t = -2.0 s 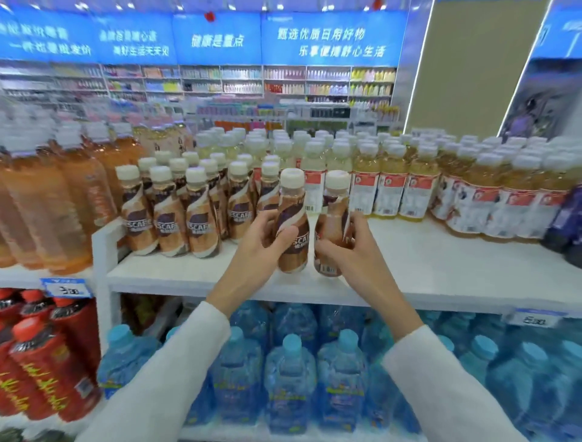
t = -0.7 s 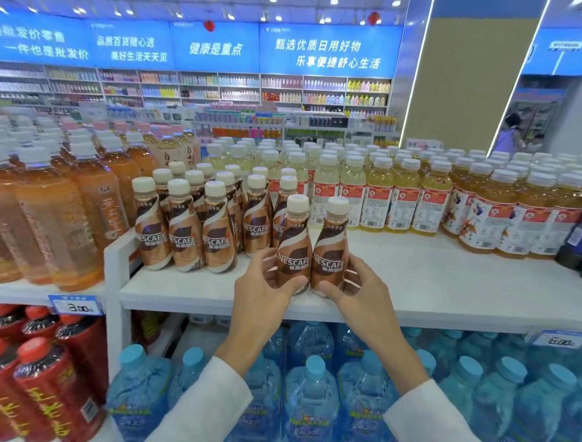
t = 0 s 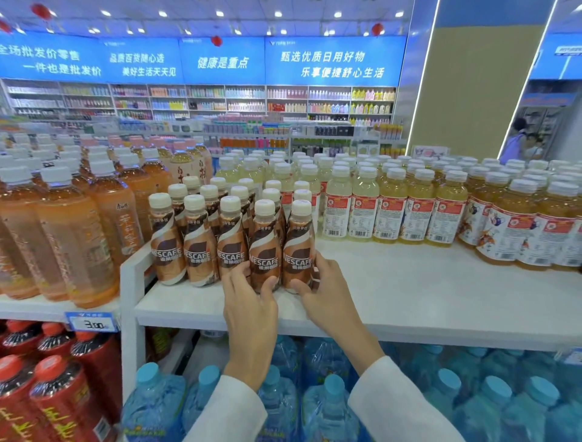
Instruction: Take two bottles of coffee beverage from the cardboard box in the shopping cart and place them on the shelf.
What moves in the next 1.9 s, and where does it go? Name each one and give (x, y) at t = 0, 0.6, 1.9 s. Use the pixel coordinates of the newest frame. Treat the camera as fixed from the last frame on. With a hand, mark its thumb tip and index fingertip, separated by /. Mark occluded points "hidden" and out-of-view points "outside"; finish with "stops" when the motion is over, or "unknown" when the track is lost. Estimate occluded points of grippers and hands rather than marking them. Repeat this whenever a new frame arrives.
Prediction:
brown Nescafe coffee bottle: (265, 247) (265, 245) (260, 278)
left hand: (271, 277)/(250, 263) (271, 275)/(253, 267) outside
right hand: (292, 282)/(301, 253) (293, 278)/(304, 252) outside

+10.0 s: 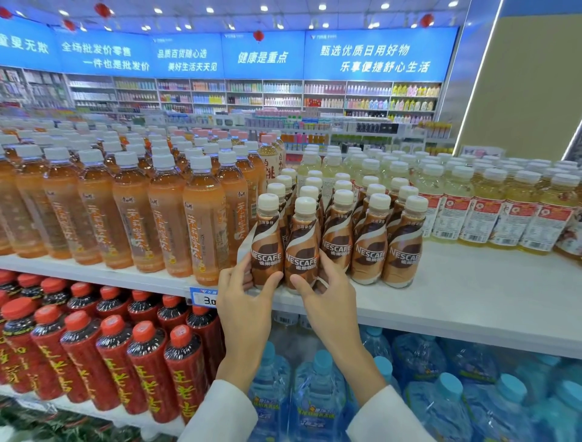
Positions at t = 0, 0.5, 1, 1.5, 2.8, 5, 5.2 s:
left hand: (280, 273)/(251, 251) (279, 274)/(251, 251) (338, 290)/(325, 268) (371, 274)/(340, 246) (377, 308)/(345, 280) outside outside
right hand: (292, 275)/(314, 247) (292, 275)/(314, 247) (375, 276)/(407, 253) (378, 266)/(416, 240) (394, 309)/(411, 279) outside outside

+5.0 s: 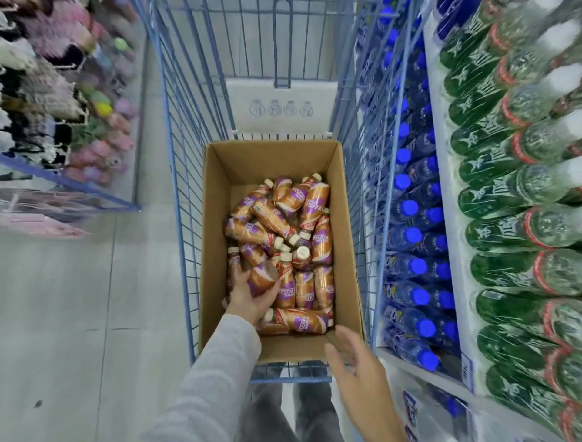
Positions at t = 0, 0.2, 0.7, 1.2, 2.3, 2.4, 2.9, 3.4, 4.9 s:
purple-label Nescafe coffee bottle: (262, 276) (248, 289) (201, 315) (403, 380) hidden hidden hidden hidden hidden
purple-label Nescafe coffee bottle: (301, 320) (301, 320) (288, 315) (478, 425) hidden hidden hidden hidden hidden
left hand: (272, 273)/(256, 279) (265, 290)/(265, 293) (208, 328)/(206, 313) (379, 381)/(373, 338) unknown
right hand: (326, 345)/(330, 325) (310, 320)/(316, 302) (294, 324)/(297, 297) (422, 418)/(442, 377) unknown

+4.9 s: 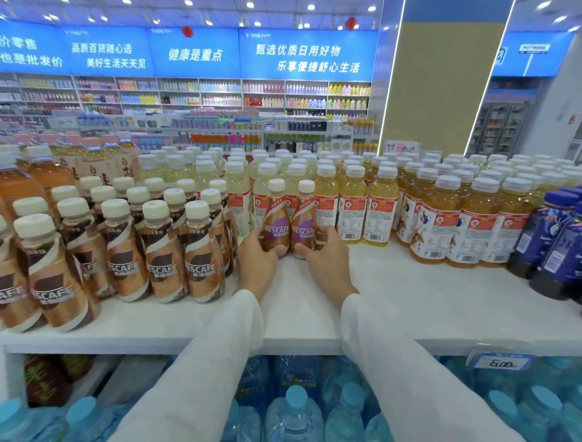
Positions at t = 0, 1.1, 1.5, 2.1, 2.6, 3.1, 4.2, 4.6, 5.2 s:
left hand: (287, 247)/(269, 229) (272, 298)/(261, 280) outside unknown
right hand: (296, 246)/(313, 230) (328, 310)/(329, 286) outside outside unknown

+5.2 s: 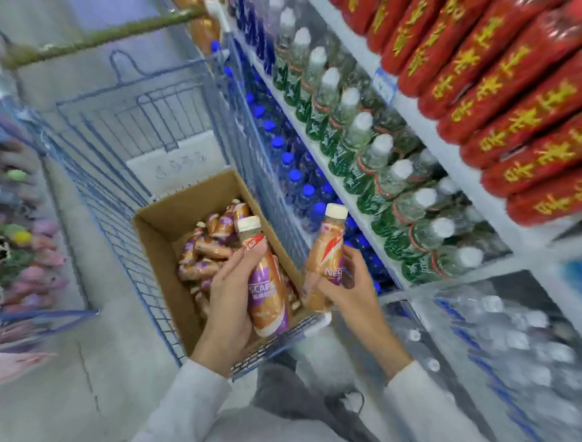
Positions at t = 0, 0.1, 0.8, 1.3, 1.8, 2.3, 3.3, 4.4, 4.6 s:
purple-label Nescafe coffee bottle: (264, 278) (353, 284) hidden hidden hidden hidden hidden hidden hidden
purple-label Nescafe coffee bottle: (326, 259) (396, 271) outside hidden hidden hidden hidden hidden hidden
left hand: (279, 244)/(279, 243) (342, 242)/(337, 241) outside unknown
right hand: (316, 281)/(336, 248) (368, 290)/(392, 258) outside unknown

